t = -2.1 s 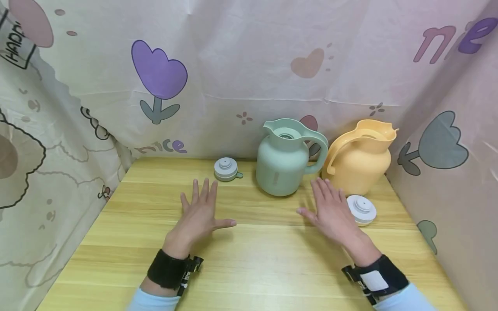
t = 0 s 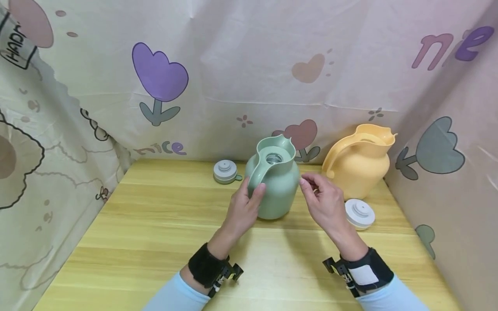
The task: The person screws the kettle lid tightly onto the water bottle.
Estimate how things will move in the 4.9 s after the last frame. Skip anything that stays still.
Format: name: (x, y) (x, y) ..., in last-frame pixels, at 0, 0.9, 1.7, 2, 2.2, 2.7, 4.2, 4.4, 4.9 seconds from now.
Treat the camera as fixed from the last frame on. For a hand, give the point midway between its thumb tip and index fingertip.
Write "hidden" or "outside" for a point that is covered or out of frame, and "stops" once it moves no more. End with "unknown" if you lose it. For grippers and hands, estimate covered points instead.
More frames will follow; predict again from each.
green thermos kettle: (273, 181) (252, 202) stops
green and white kettle lid: (225, 172) (225, 172) (225, 172) (225, 172) (225, 172) (226, 167) (196, 184) (195, 188) (194, 201)
left hand: (266, 182) (216, 201) (207, 174) (217, 170) (221, 168) (223, 164) (194, 184) (195, 188) (193, 203)
right hand: (307, 179) (303, 184) (300, 187) (298, 188) (298, 189) (300, 192) (301, 196) stops

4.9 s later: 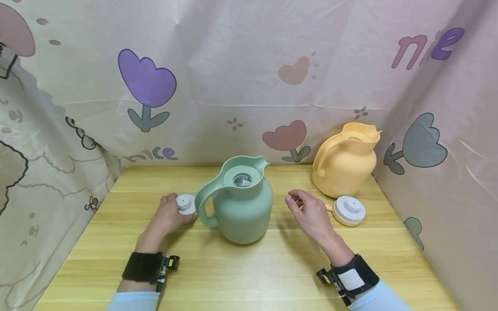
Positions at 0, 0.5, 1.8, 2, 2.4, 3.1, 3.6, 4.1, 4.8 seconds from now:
green thermos kettle: (244, 205) (244, 205) (244, 205) (244, 205) (244, 205) (244, 205) (232, 202) (229, 203) (228, 203)
green and white kettle lid: (186, 205) (167, 210) (256, 219) (257, 216) (262, 215) (268, 157) (241, 162) (239, 168) (237, 167)
left hand: (186, 207) (168, 213) (256, 226) (259, 221) (261, 215) (217, 186) (224, 190) (229, 195) (230, 195)
right hand: (292, 198) (287, 203) (281, 206) (279, 211) (275, 219) (278, 156) (245, 159) (242, 166) (242, 167)

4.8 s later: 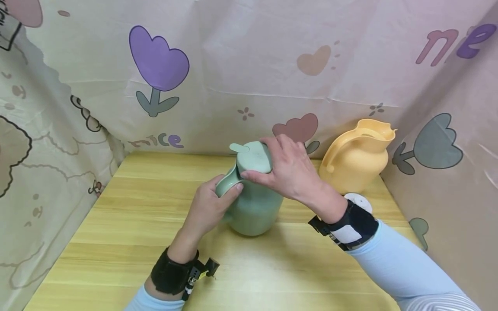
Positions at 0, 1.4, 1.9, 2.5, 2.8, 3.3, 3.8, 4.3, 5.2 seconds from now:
right hand: (257, 160) (264, 157) (264, 158) (265, 156) (265, 158) (271, 155) (273, 155) (272, 152) (264, 157)

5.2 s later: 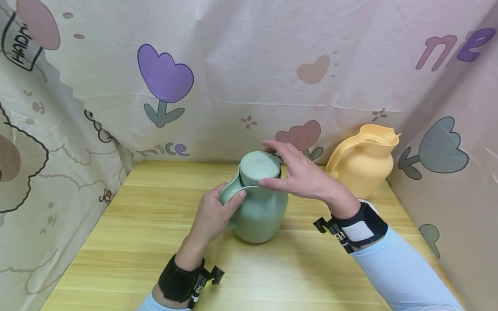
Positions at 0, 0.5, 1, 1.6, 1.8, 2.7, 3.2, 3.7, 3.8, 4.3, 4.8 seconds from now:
right hand: (265, 163) (264, 163) (261, 163) (261, 163) (260, 164) (259, 165) (258, 164) (257, 164) stops

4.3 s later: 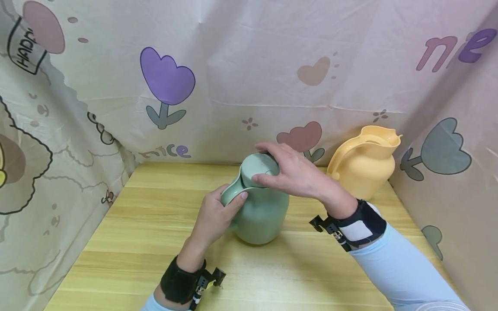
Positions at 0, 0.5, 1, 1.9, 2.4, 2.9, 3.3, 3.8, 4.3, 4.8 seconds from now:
right hand: (257, 163) (257, 162) (256, 161) (258, 162) (271, 165) (267, 169) (267, 166) (265, 168) (265, 167) (268, 164)

